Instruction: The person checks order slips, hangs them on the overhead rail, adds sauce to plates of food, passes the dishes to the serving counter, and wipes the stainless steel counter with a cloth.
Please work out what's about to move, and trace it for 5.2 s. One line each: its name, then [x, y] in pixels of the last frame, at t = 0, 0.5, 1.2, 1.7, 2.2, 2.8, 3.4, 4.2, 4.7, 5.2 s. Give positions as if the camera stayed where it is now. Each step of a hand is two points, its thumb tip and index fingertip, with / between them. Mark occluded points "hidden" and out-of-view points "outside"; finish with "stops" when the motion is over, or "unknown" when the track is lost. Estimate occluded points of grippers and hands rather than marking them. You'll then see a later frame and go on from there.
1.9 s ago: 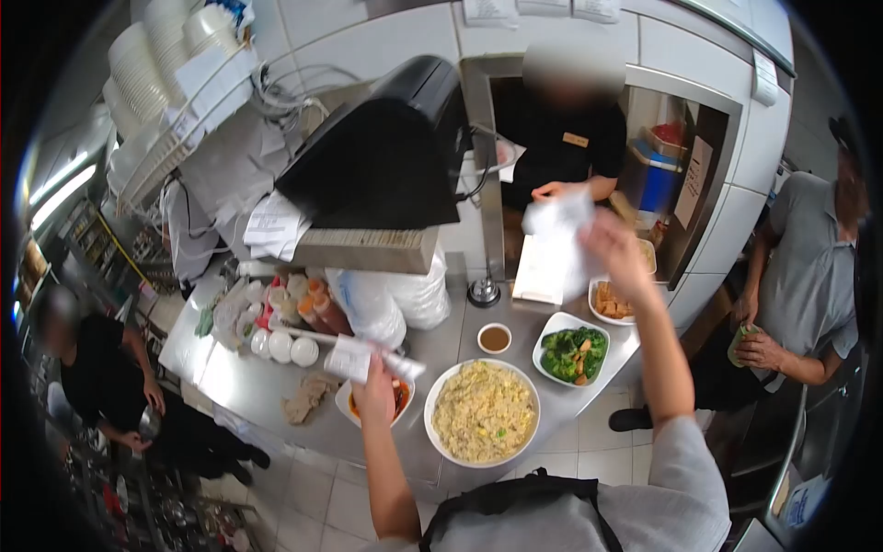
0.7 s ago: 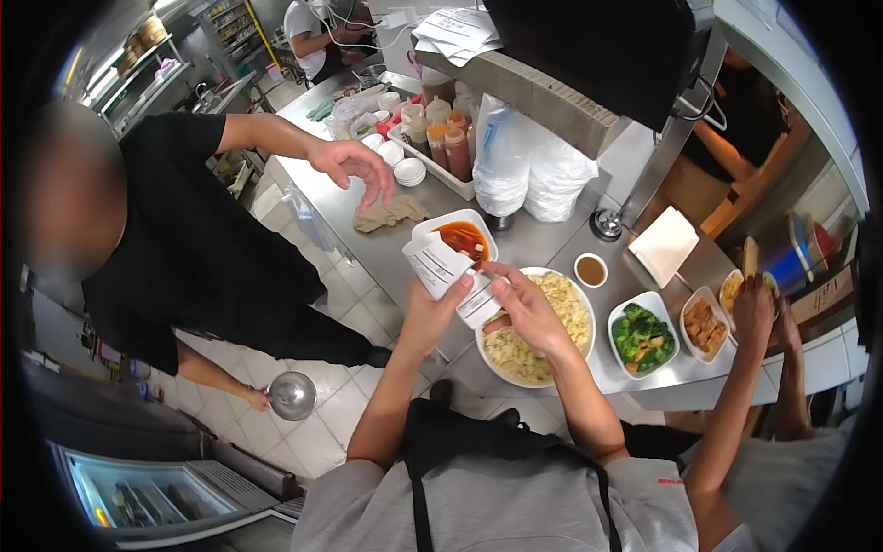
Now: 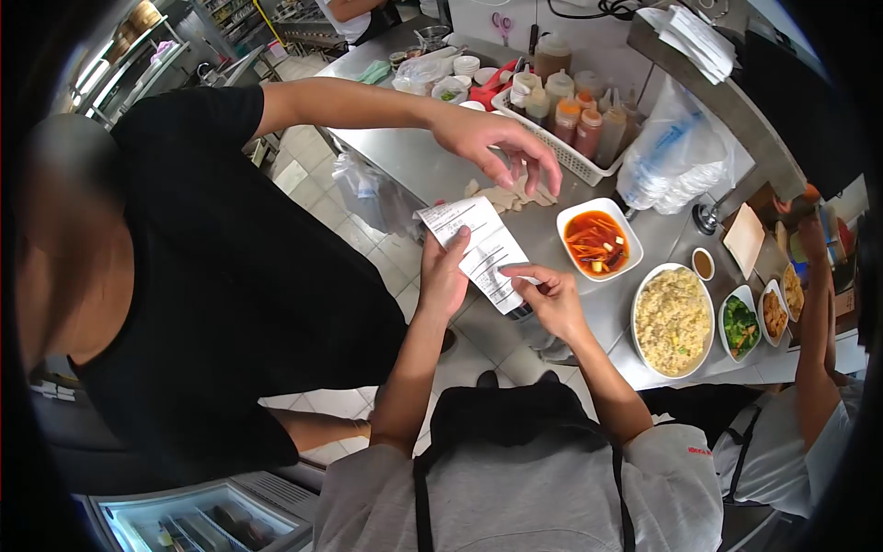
green cleaning cloth: [374, 72] [374, 72] [374, 72] [374, 72] [374, 72] [374, 72] [374, 72] [374, 72] [371, 74] [296, 82]
curled white order slip: [454, 224] [407, 190] [230, 85] hidden hidden hidden hidden hidden hidden hidden
white order slip: [499, 272] [477, 276] [375, 161] [290, 146] [339, 22] outside hidden hidden hidden hidden
left hand: [465, 229]/[447, 202] [411, 195]/[400, 171] [352, 166]/[369, 161] [276, 153]/[280, 149] [282, 104]/[286, 102] [294, 59]/[296, 58] [305, 57]/[308, 56] unknown
right hand: [516, 284]/[506, 276] [501, 279]/[490, 266] [384, 168]/[379, 164] [300, 156]/[291, 141] [342, 33]/[344, 17] outside outside unknown

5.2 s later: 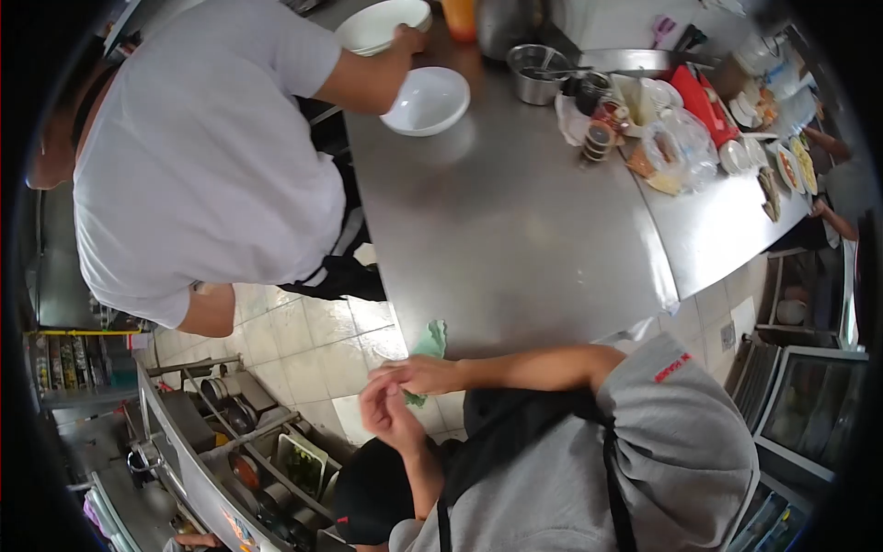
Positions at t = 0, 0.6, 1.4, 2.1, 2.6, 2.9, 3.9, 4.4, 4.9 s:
green cleaning cloth: [426, 356] [537, 332] [600, 297] [766, 191] [770, 191] [774, 204] stops
left hand: [389, 385]/[387, 378] [517, 412]/[514, 403] [543, 326]/[550, 320] [781, 305]/[784, 308] [809, 233]/[809, 229] [800, 201]/[794, 192] [794, 187]/[781, 180] stops
right hand: [388, 388]/[369, 379] [505, 369]/[487, 340] [566, 320]/[556, 298] [770, 195]/[771, 187] [778, 197]/[777, 187] [810, 213]/[804, 210] [821, 204]/[819, 212] [814, 200]/[807, 194] [812, 206]/[805, 199]

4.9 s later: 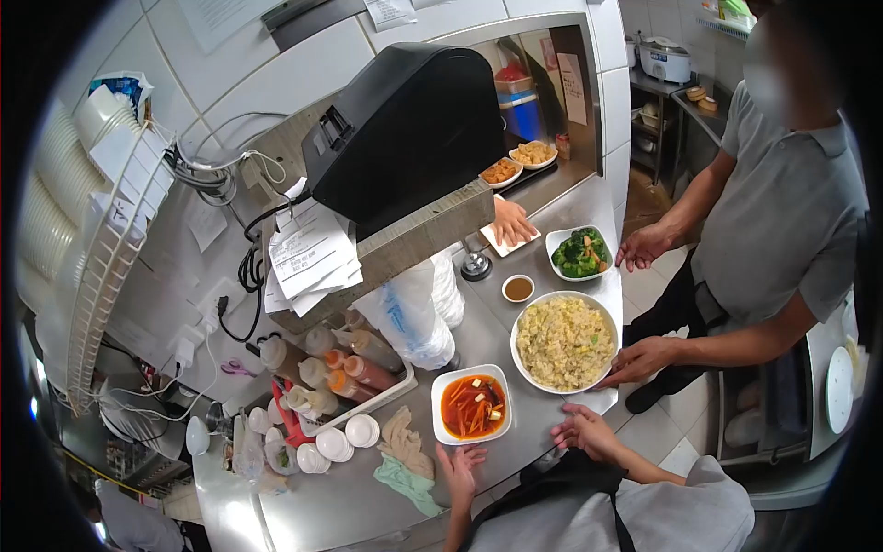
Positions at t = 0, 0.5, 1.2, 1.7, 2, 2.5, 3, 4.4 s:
square white bowl of red soup: [472, 406] [472, 406] [471, 405] [498, 381] [514, 366] [540, 341] stops
long white order slip: [390, 12] [390, 12] hidden hidden hidden [551, 303] [493, 427] [481, 428]
right hand: [572, 421]/[564, 408] [549, 437]/[536, 436] [496, 46]/[492, 38] unknown

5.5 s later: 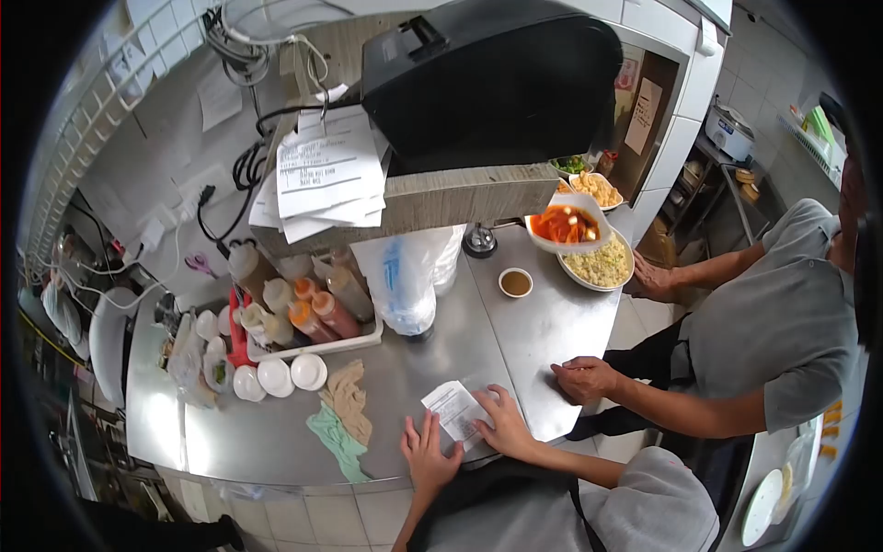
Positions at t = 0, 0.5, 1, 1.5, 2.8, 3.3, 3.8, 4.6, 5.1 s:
long white order slip: [457, 413] [450, 410] [442, 422] [474, 413] [480, 405] [485, 398] [474, 394] [493, 409] [491, 389]
left hand: [458, 444]/[435, 417] [458, 445]/[431, 417] [433, 440]/[426, 421] [462, 430]/[456, 407] [463, 412]/[458, 388] [466, 412]/[464, 389] [463, 418]/[463, 397] [475, 418]/[475, 396] [469, 406]/[465, 379]
right hand: [476, 423]/[476, 392] [471, 424]/[460, 402] [470, 435]/[451, 425] [496, 426]/[476, 414] [500, 413]/[484, 405] [759, 392]/[733, 379] [767, 472]/[753, 473] [748, 483]/[734, 486] [532, 404]/[536, 370]

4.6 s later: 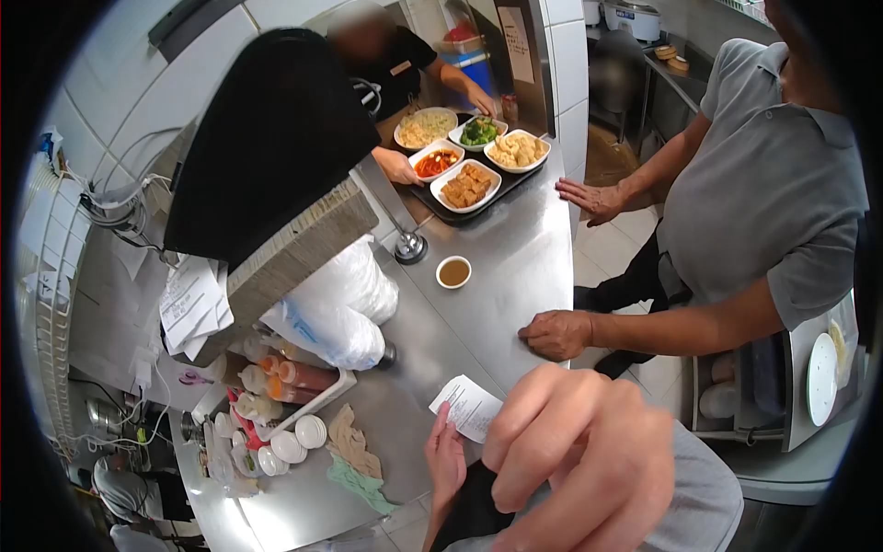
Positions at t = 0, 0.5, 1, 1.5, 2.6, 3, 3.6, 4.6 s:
long white order slip: [468, 408] [447, 395] [418, 430] [434, 439] [431, 438] [433, 439] [351, 448] [130, 262]
left hand: [451, 424]/[446, 403] [435, 417]/[423, 392] [412, 448]/[394, 427] [443, 461]/[410, 437] [450, 467]/[407, 437] [450, 468]/[407, 436] [359, 461]/[325, 441] [117, 219]/[120, 219]
right hand: outside [490, 396]/[483, 360] [454, 430]/[443, 419] [467, 445]/[458, 442] [457, 459]/[445, 457] [455, 428]/[437, 413] [454, 418]/[442, 382] [484, 341]/[467, 335]

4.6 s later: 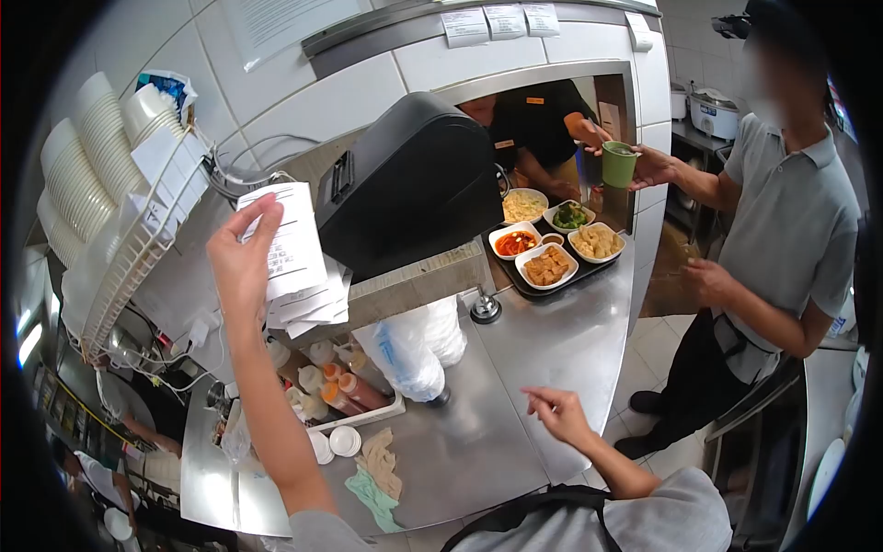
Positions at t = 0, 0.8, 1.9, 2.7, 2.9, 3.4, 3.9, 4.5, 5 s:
white order slip: [542, 19] [542, 19] [542, 19] [538, 18] [512, 21] [476, 19] stops
long white order slip: [286, 241] [318, 295] stops
white order slip: [465, 26] [461, 23] [375, 50] stops
white order slip: [505, 21] [505, 21] [502, 21] [431, 33] stops
left hand: [278, 202]/[271, 201] [269, 295]/[249, 276] [236, 397]/[206, 367] [251, 420]/[225, 395] [269, 420]/[241, 392] [287, 420]/[255, 392] [277, 467]/[238, 443] [286, 476]/[247, 450] [271, 517]/[240, 500]
right hand: [536, 398]/[524, 389] [439, 45]/[444, 22] [473, 28]/[480, 11] [519, 24]/[524, 10] [499, 29]/[500, 15] [467, 31]/[462, 19] [470, 30]/[467, 16] [411, 58]/[400, 42] [508, 18]/[506, 2]

